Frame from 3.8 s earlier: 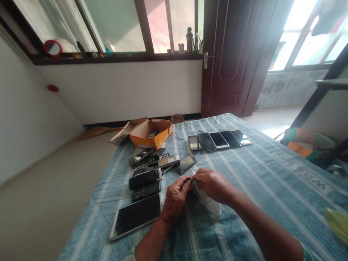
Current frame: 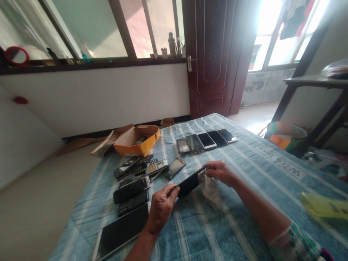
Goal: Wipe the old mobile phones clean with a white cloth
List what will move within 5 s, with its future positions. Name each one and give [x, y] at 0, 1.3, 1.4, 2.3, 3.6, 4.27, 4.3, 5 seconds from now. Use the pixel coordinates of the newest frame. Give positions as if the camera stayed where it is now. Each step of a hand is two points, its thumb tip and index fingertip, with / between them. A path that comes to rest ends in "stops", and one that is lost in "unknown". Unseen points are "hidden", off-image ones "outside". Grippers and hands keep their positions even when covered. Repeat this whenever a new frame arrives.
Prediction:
black smartphone: [188, 185] [179, 184] [179, 184] [176, 183] [176, 188] [173, 193] [173, 193] [173, 196]
white cloth: [210, 189] [200, 195] [198, 195] [190, 196] [188, 201] [182, 202] [183, 202] [182, 206]
left hand: [179, 188]/[180, 189] [181, 192]/[182, 192] [180, 192]/[181, 193] [179, 190]/[181, 193] [179, 191]/[177, 201] stops
right hand: [207, 172]/[203, 173] [191, 178]/[191, 185] [191, 177]/[190, 184] [183, 177]/[177, 179] [180, 177]/[179, 183] [178, 191]/[180, 192] [178, 190]/[181, 192] [179, 191]/[181, 196]

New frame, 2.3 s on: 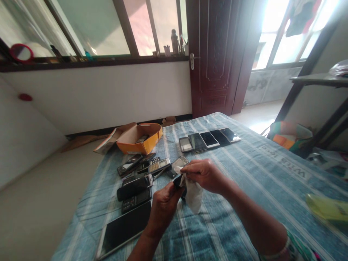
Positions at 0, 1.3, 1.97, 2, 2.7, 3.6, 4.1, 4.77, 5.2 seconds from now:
black smartphone: [179, 181] [179, 186] [176, 191] [177, 191] [177, 194] [182, 187] [178, 187] [179, 184] [180, 188]
white cloth: [194, 194] [192, 200] [186, 200] [187, 200] [186, 204] [198, 196] [189, 194] [191, 191] [191, 196]
left hand: [183, 189]/[184, 191] [182, 190]/[181, 199] [179, 192]/[181, 199] [179, 192]/[181, 200] [181, 193]/[182, 201] [185, 192]/[184, 197] [182, 191]/[182, 197] [183, 191]/[184, 193] [182, 190]/[183, 198]
right hand: [186, 175]/[181, 177] [184, 175]/[183, 181] [181, 189]/[184, 191] [182, 188]/[184, 191] [183, 189]/[185, 194] [191, 181]/[192, 185] [186, 182]/[189, 189] [186, 179]/[188, 184] [186, 182]/[189, 186]

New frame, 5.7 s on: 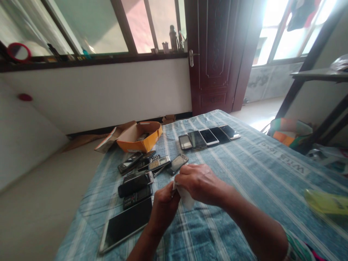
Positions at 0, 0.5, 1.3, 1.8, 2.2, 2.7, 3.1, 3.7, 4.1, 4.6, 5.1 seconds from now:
black smartphone: [175, 188] [176, 185] [176, 178] [172, 175] [182, 175] [181, 187] [185, 185] [183, 185] [186, 183] [186, 182] [183, 179]
white cloth: [185, 196] [189, 189] [186, 188] [184, 187] [196, 186] [195, 193] [202, 188] [197, 191] [205, 183] [204, 180] [199, 177]
left hand: [180, 188]/[181, 195] [181, 188]/[182, 192] [180, 186]/[182, 181] [177, 182]/[177, 181] [181, 183]/[177, 175] [180, 187]/[182, 182] [180, 187]/[182, 184] [181, 186]/[182, 184] [180, 185]/[181, 183] [178, 185]/[179, 183] [176, 184]/[176, 182]
right hand: [182, 182]/[185, 188] [186, 178]/[188, 184] [185, 170]/[182, 170] [183, 173]/[183, 177] [194, 172]/[194, 176] [189, 181]/[190, 185] [197, 176]/[198, 179] [192, 179]/[193, 183] [200, 172]/[199, 175] [201, 169]/[199, 170] [197, 165]/[194, 167]

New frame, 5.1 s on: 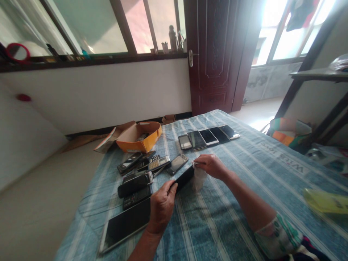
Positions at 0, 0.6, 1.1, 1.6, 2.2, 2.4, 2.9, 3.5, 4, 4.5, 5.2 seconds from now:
black smartphone: [183, 179] [180, 182] [182, 181] [183, 179] [181, 178] [182, 178] [182, 178] [180, 175] [180, 171] [178, 169] [178, 168]
white cloth: [199, 177] [185, 179] [195, 180] [194, 178] [191, 176] [191, 176] [191, 176] [193, 165] [195, 159] [187, 171] [190, 168]
left hand: [176, 184]/[176, 182] [177, 185]/[179, 184] [177, 185]/[179, 184] [177, 185]/[177, 183] [174, 184]/[175, 183] [176, 185]/[176, 182] [176, 186]/[177, 184] [174, 184]/[173, 181] [173, 183]/[173, 178] stops
right hand: [197, 165]/[194, 167] [182, 181]/[182, 185] [193, 168]/[190, 173] [197, 166]/[193, 167] [194, 166]/[190, 167] [195, 166]/[190, 166] [195, 166]/[191, 164] [195, 160]/[192, 157] [196, 160]/[193, 156] [189, 168]/[188, 165] [190, 165]/[189, 162]

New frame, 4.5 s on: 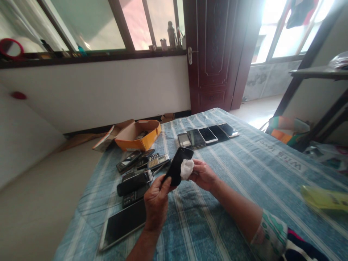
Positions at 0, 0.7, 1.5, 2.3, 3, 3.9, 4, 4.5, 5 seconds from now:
black smartphone: [177, 167] [177, 166] [177, 166] [180, 176] [193, 181] [184, 190] stops
white cloth: [186, 169] [189, 166] [185, 170] [191, 155] [208, 140] [186, 176] [186, 176] [185, 179] [184, 183]
left hand: [170, 179]/[170, 175] [170, 178]/[170, 175] [170, 178]/[169, 174] [176, 184]/[178, 181] [184, 190]/[186, 188] [181, 188]/[183, 185] [180, 187]/[183, 185] [181, 187]/[183, 185] [181, 187]/[183, 182]
right hand: [188, 166]/[187, 164] [189, 163]/[188, 161] [186, 165]/[185, 164] [190, 163]/[184, 165] [206, 146]/[199, 142] [187, 182]/[188, 186] [187, 180]/[187, 184] [184, 184]/[184, 188] [187, 181]/[189, 187]

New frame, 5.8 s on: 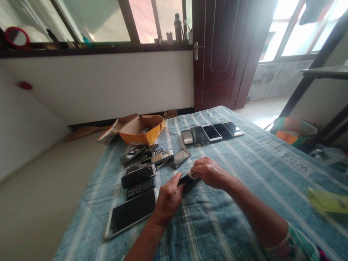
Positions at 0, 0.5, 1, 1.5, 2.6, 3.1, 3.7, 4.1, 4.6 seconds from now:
white cloth: [193, 175] [188, 177] [193, 173] [202, 167] [203, 166] [190, 176] [190, 175] [205, 165] [189, 177]
right hand: [193, 173]/[196, 178] [189, 175]/[191, 180] [193, 172]/[195, 176] [201, 167]/[203, 171] [203, 165]/[205, 170] [190, 176]/[192, 179] [190, 175]/[193, 178] [205, 165]/[206, 169] [190, 176]/[193, 179]

